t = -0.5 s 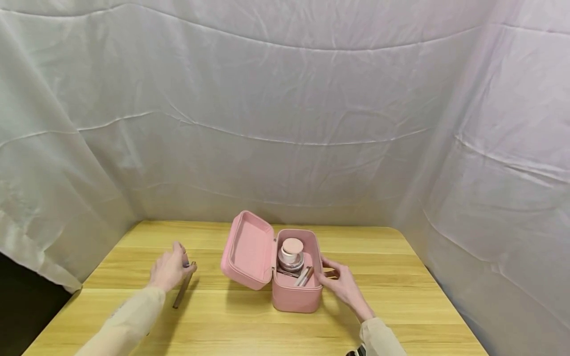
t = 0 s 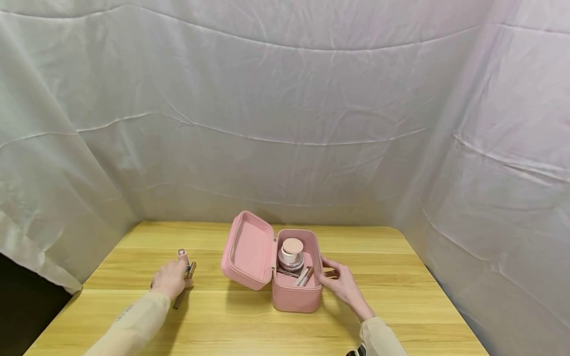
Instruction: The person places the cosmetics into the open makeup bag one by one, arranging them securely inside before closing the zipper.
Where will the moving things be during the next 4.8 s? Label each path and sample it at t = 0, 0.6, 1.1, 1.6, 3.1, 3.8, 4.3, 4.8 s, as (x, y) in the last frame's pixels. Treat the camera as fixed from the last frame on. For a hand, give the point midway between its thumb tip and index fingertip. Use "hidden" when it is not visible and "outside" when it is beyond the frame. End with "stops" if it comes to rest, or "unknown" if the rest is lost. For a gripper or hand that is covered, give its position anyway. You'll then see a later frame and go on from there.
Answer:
slim beige makeup tube with rose-gold cap: (186, 282) (187, 280) (188, 280) (188, 281) (196, 243) (212, 216) (244, 220) (275, 240)
left hand: (192, 271) (193, 276) (192, 280) (193, 281) (197, 236) (212, 206) (246, 212) (279, 227)

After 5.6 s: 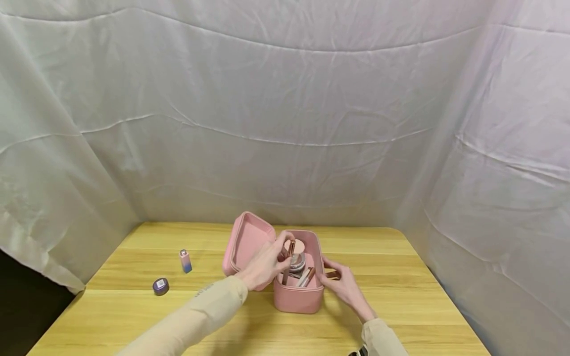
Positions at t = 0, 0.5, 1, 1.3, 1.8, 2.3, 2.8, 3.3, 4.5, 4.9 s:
slim beige makeup tube with rose-gold cap: (289, 262) (290, 267) (293, 270) (294, 271) (296, 271) (301, 276) stops
left hand: (295, 251) (294, 263) (297, 266) (299, 266) (300, 266) (296, 259) (293, 245) (271, 220) (191, 226) (189, 241)

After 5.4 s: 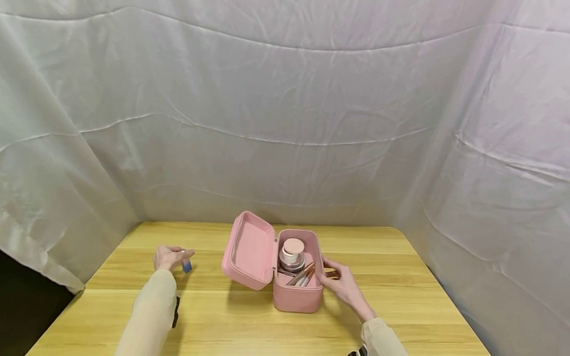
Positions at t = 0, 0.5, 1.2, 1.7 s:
small pink and blue gradient bottle: (186, 261) (188, 259) (194, 228) hidden
left hand: (189, 251) (189, 249) (197, 212) unknown

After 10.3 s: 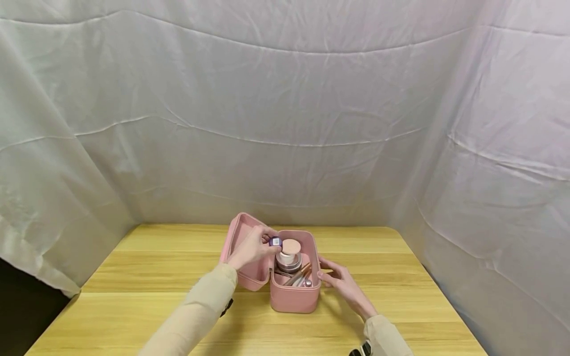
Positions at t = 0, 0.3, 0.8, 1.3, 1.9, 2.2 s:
small round purple jar with white label: (275, 243) (279, 250) (283, 260) (281, 277) stops
left hand: (282, 243) (285, 250) (288, 258) (285, 259) (282, 253) (276, 241)

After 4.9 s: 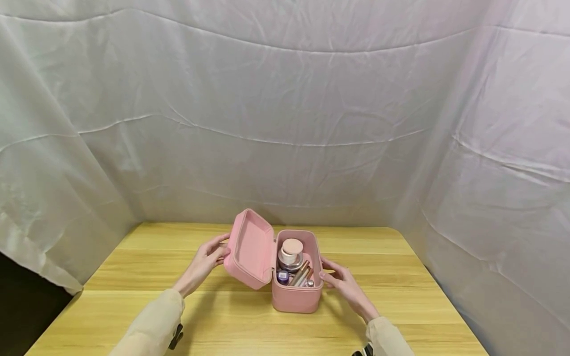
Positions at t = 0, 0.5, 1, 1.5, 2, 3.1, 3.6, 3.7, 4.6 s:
pink makeup case with hinged lid: (285, 267) (286, 266) (286, 265) (288, 265) (291, 261) (295, 263) stops
left hand: (232, 241) (234, 246) (241, 244) (252, 241) (268, 242) (274, 261) stops
right hand: (322, 265) (322, 265) (322, 264) (320, 256) (313, 249) (316, 248) (321, 255) (321, 256) (324, 259)

